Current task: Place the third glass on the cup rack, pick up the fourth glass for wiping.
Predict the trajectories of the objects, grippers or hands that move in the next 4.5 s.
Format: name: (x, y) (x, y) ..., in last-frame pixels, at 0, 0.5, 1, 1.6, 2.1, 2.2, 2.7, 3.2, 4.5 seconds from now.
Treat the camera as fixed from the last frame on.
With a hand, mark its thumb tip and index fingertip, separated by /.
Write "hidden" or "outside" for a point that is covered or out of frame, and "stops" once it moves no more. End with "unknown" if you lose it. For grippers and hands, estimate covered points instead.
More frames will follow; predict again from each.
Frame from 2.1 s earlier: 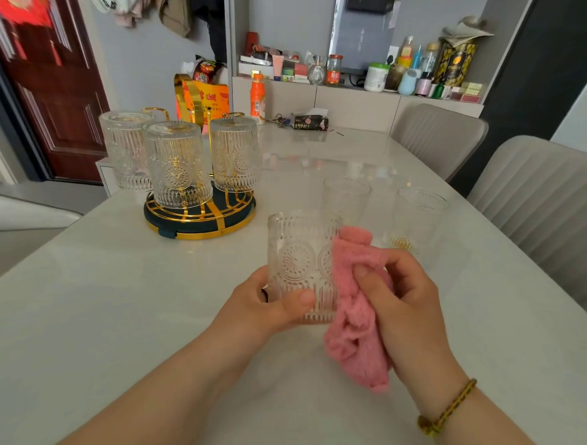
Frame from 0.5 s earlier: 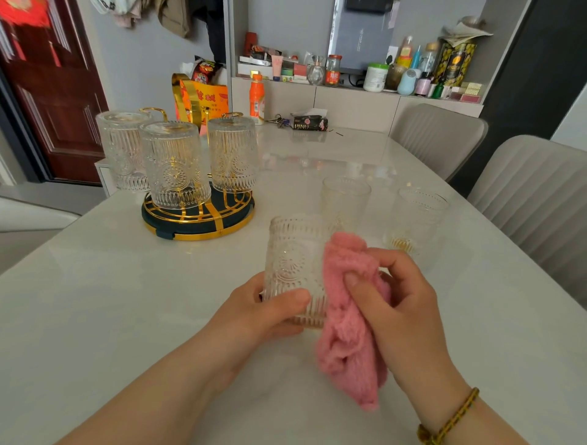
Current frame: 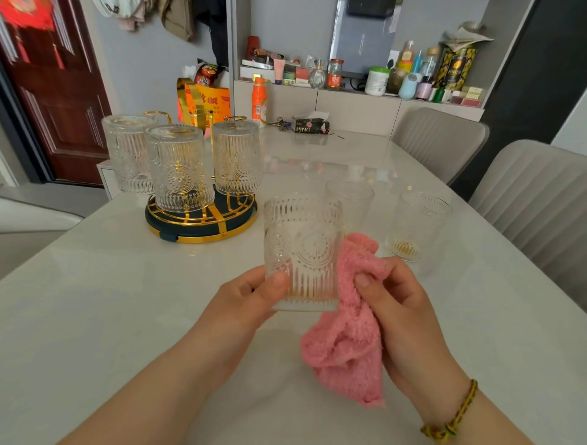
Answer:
clear embossed drinking glass: (303, 253) (300, 267) (306, 267) (312, 275) (302, 264) (313, 274) (306, 259) (305, 272) (308, 268)
pink cloth: (350, 323) (349, 310) (355, 312) (367, 314) (352, 333) (366, 317) (354, 324) stops
left hand: (290, 288)/(312, 268) (321, 313)/(312, 272) (321, 312)/(328, 277) (327, 323)/(318, 278) (317, 306)/(321, 280) (329, 320)/(330, 286) (305, 294)/(316, 270) (323, 325)/(313, 269) (315, 317)/(327, 278)
right hand: (355, 285)/(357, 284) (341, 290)/(341, 268) (348, 293)/(349, 272) (351, 277)/(366, 262) (336, 300)/(339, 280) (351, 276)/(367, 263) (362, 282)/(359, 275) (341, 282)/(355, 266) (351, 270)/(356, 272)

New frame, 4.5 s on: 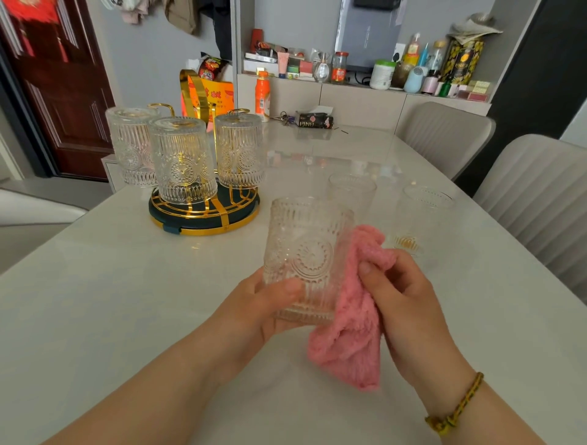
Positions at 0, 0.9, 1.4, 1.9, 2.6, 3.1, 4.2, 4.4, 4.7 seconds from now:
clear embossed drinking glass: (308, 260) (306, 256) (298, 250) (304, 249) (311, 262) (312, 263) (309, 260) (305, 254) (309, 264)
left hand: (315, 306)/(327, 270) (325, 303)/(321, 265) (302, 296)/(322, 270) (294, 279)/(321, 259) (314, 301)/(335, 279) (302, 290)/(340, 273) (317, 298)/(341, 280) (302, 293)/(341, 275) (324, 329)/(331, 282)
right hand: (352, 263)/(357, 264) (336, 272)/(349, 259) (342, 288)/(347, 271) (348, 273)/(359, 271) (363, 257)/(368, 255) (353, 270)/(370, 246) (351, 273)/(357, 248) (345, 264)/(351, 263) (366, 276)/(367, 251)

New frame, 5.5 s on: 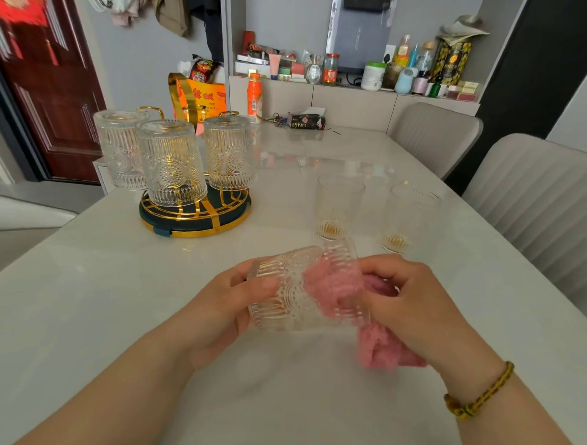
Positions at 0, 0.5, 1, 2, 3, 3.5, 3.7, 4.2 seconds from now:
clear embossed drinking glass: (307, 287) (296, 270) (295, 278) (313, 298) (306, 292) (295, 300) (306, 293) (300, 294)
pink cloth: (367, 312) (367, 290) (350, 274) (320, 304) (313, 300) (294, 302) (314, 297) (302, 300)
left hand: (278, 308)/(305, 270) (258, 281)/(294, 251) (261, 293)/(297, 265) (292, 332)/(293, 242) (288, 275)/(312, 259) (275, 274)/(299, 276) (282, 299)/(305, 258) (280, 254)/(307, 288)
right hand: (338, 292)/(331, 276) (374, 254)/(367, 232) (365, 294)/(346, 242) (313, 295)/(329, 307) (309, 300)/(318, 312) (319, 326)/(297, 308) (314, 300)/(316, 314) (302, 307)/(284, 296)

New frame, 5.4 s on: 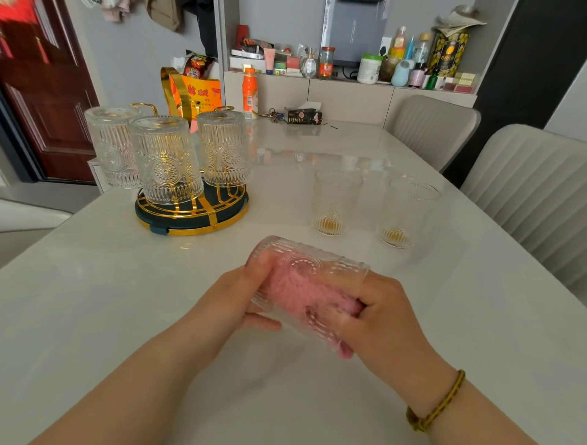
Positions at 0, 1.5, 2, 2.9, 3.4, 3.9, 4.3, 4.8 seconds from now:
clear embossed drinking glass: (306, 289) (298, 255) (266, 241) (238, 228) (255, 234) (275, 245) (260, 242) (262, 244)
pink cloth: (307, 294) (354, 270) (307, 327) (304, 330) (307, 309) (315, 323) (326, 316) (350, 277)
left hand: (282, 252)/(302, 272) (298, 288)/(314, 265) (304, 292)/(285, 236) (281, 264)/(258, 220) (304, 284)/(274, 228) (311, 297)/(288, 239) (292, 295)/(271, 236) (284, 298)/(262, 223)
right hand: (313, 297)/(288, 289) (362, 243)/(328, 240) (297, 282)/(281, 291) (288, 309)/(289, 314) (298, 287)/(286, 287) (303, 285)/(292, 293) (313, 282)/(302, 291) (346, 265)/(351, 267)

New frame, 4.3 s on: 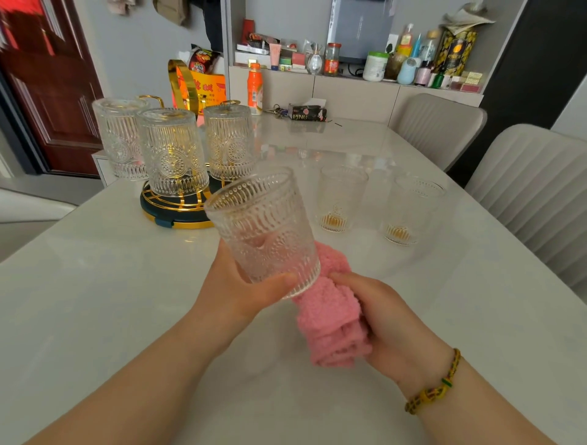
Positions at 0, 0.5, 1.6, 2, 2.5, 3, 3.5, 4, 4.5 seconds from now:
clear embossed drinking glass: (266, 235) (267, 237) (331, 290) (310, 283) (312, 287) (309, 283) (319, 275) stops
pink cloth: (330, 310) (354, 272) (374, 269) (357, 268) (361, 270) (359, 272) (338, 302) (329, 302) (350, 280)
left hand: (297, 287)/(276, 230) (290, 290)/(267, 217) (321, 290)/(320, 254) (293, 238)/(286, 228) (277, 241)/(317, 263) (271, 213)/(316, 253) (284, 250)/(292, 221) (291, 270)/(288, 225) (294, 260)/(292, 234)
right hand: (318, 276)/(306, 285) (350, 261)/(356, 262) (339, 256)/(354, 246) (323, 260)/(341, 245) (329, 270)/(346, 248) (328, 264)/(343, 250) (323, 269)/(322, 268) (314, 272)/(303, 269) (324, 257)/(325, 250)

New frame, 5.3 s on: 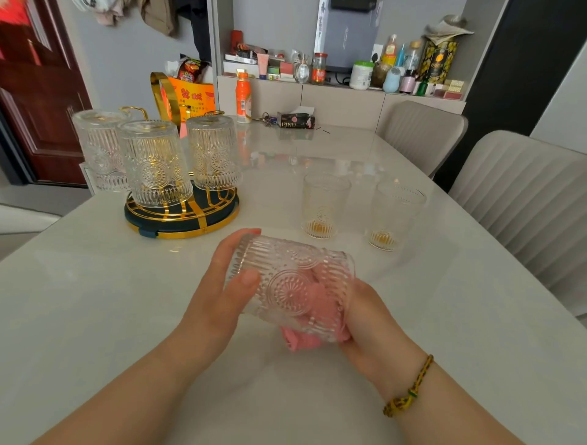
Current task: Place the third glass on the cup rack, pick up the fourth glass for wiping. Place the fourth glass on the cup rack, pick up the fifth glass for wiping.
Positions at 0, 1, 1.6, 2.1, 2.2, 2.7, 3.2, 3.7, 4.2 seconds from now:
clear embossed drinking glass: (293, 286) (201, 23) (219, 67) (220, 126) (221, 129) (218, 135) stops
pink cloth: (315, 310) (283, 276) (296, 268) (300, 260) (304, 260) (312, 254) (344, 249) (358, 247) (367, 255)
clear embossed drinking glass: (326, 206) (326, 206) (326, 206) (326, 206) (326, 206) (326, 206) (326, 206) (326, 206) (314, 202)
left hand: (254, 285)/(265, 230) outside (242, 52)/(209, 20) (244, 122)/(219, 101) (240, 128)/(217, 104) (261, 86)/(242, 70) (291, 213)/(287, 207) (337, 229)/(296, 187) (329, 208)/(306, 192)
right hand: (302, 270)/(285, 275) (299, 225)/(264, 244) (304, 280)/(284, 250) (304, 272)/(286, 251) (294, 238)/(289, 242) (304, 269)/(318, 213) (348, 223)/(348, 220) (367, 219)/(360, 225) (386, 221)/(386, 219)

